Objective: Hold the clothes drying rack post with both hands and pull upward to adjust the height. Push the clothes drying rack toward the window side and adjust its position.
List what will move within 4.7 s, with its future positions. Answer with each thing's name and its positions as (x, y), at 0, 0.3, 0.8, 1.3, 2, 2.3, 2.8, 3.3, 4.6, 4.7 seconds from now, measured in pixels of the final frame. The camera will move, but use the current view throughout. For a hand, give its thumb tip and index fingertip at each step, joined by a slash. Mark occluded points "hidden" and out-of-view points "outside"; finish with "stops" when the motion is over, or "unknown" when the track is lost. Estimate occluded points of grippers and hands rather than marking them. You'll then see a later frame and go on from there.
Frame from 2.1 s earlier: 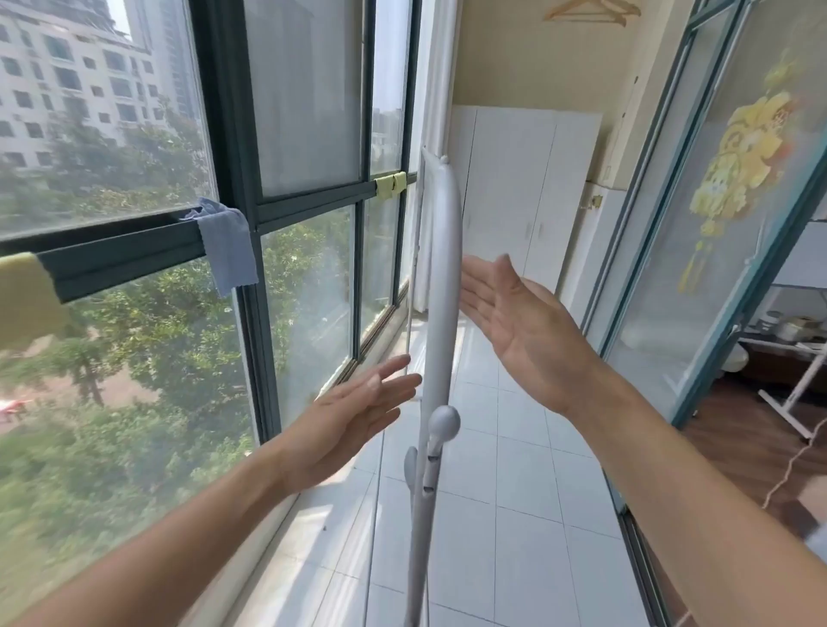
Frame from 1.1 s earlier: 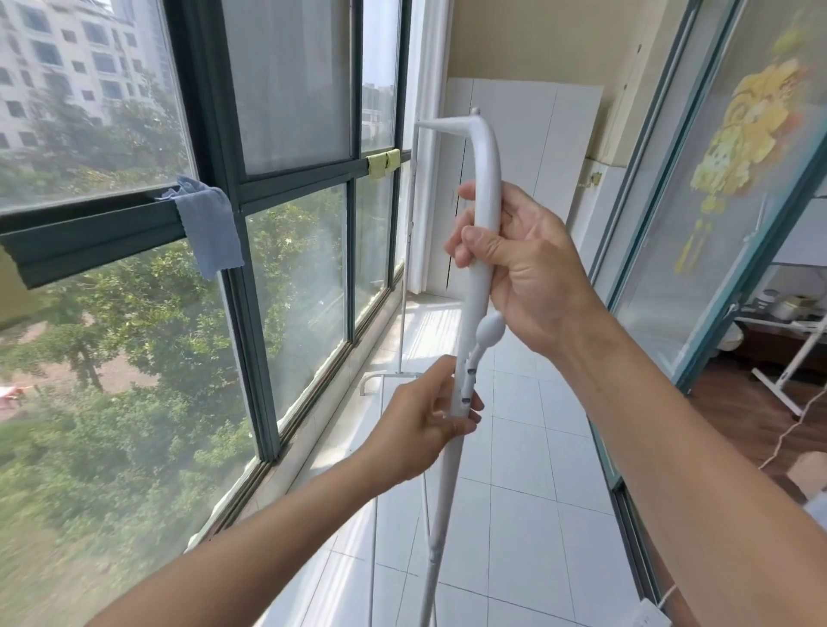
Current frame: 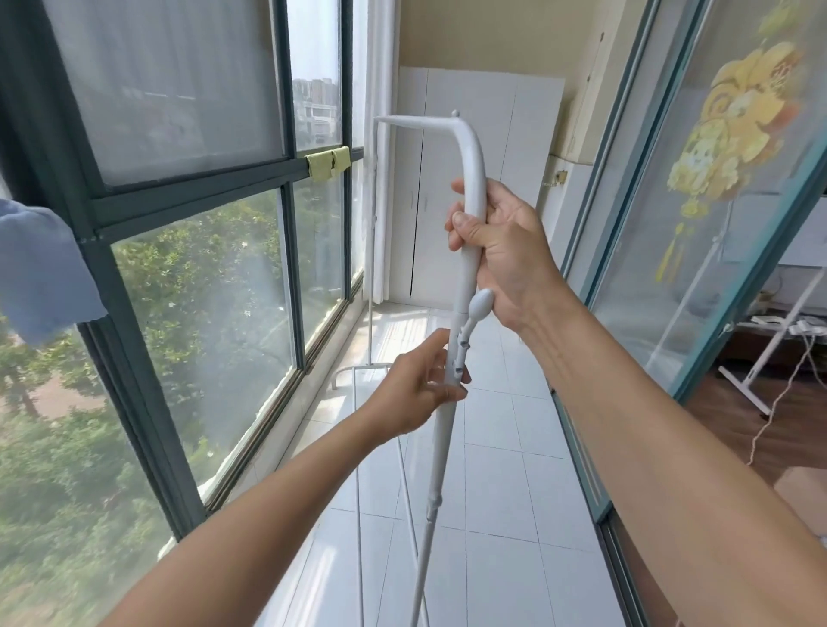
white metal clothes drying rack: (459, 330) (458, 284) (474, 242) (474, 221) (458, 203) (463, 192) (465, 189) (458, 195) (458, 219) (458, 219)
left hand: (460, 385)/(467, 348) (457, 332)/(463, 302) (479, 279)/(481, 256) (478, 249)/(483, 228) (462, 220)/(461, 210) (467, 211)/(469, 198) (472, 204)/(475, 189) (466, 207)/(465, 198) (476, 223)/(472, 216) (487, 223)/(482, 219)
right hand: (453, 216)/(450, 183) (455, 195)/(452, 170) (477, 173)/(475, 155) (477, 164)/(476, 151) (460, 156)/(460, 145) (466, 150)/(467, 141) (468, 150)/(469, 142) (462, 154)/(463, 147) (506, 215)/(499, 221) (511, 214)/(504, 220)

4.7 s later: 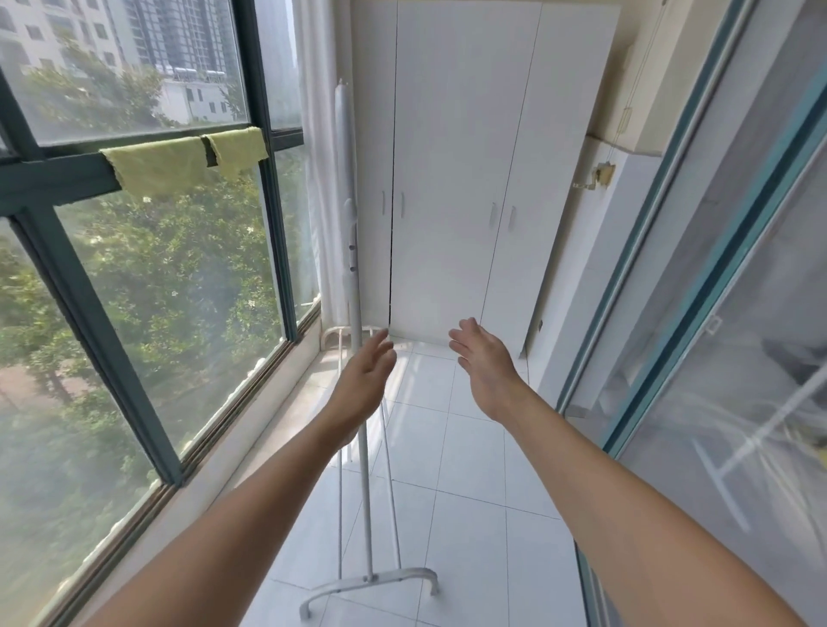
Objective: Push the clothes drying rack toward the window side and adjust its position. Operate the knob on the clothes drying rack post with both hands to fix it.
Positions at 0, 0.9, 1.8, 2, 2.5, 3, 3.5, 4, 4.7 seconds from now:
white metal clothes drying rack: (354, 310) (354, 310) (354, 310) (354, 310) (354, 310) (354, 310) (356, 311) (339, 310) (244, 285)
left hand: (391, 352)/(387, 330) (464, 302)/(458, 307) (388, 265)/(398, 267) (384, 273)/(370, 278) (396, 319)/(403, 318) (378, 315)/(350, 297) (368, 316)/(352, 296) (338, 317)/(332, 302) (237, 296)/(227, 280)
right hand: (463, 322)/(450, 326) (540, 291)/(518, 304) (419, 247)/(405, 261) (399, 246)/(384, 261) (385, 273)/(367, 289) (370, 289)/(348, 294) (362, 294)/(335, 290) (345, 282)/(320, 283) (248, 258)/(249, 252)

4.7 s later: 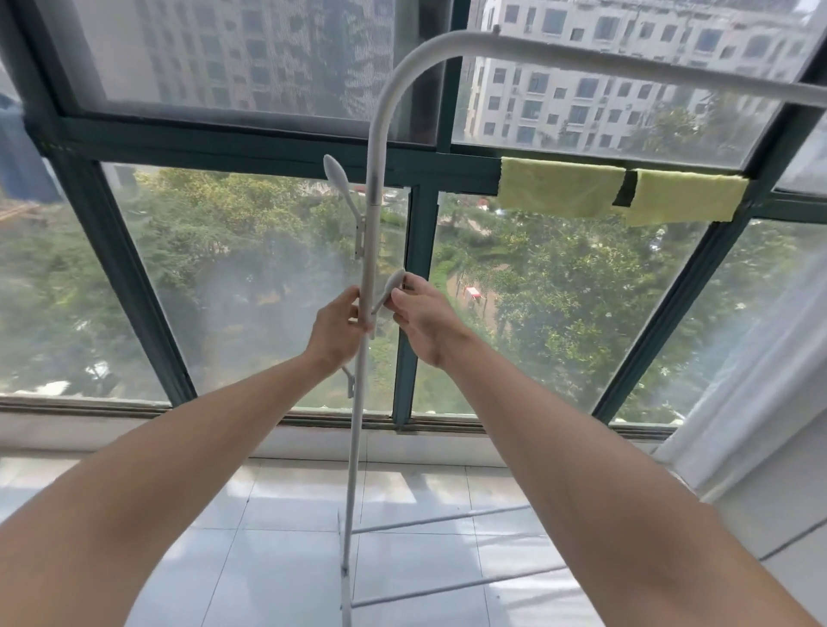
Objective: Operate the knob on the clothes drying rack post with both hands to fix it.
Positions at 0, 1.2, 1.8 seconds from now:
white metal clothes drying rack: (366, 317) (380, 234) (364, 246)
left hand: (368, 323)/(373, 303) (379, 241)/(383, 224) (366, 252)/(366, 239)
right hand: (391, 295)/(385, 288) (395, 218)/(396, 212) (378, 233)/(375, 226)

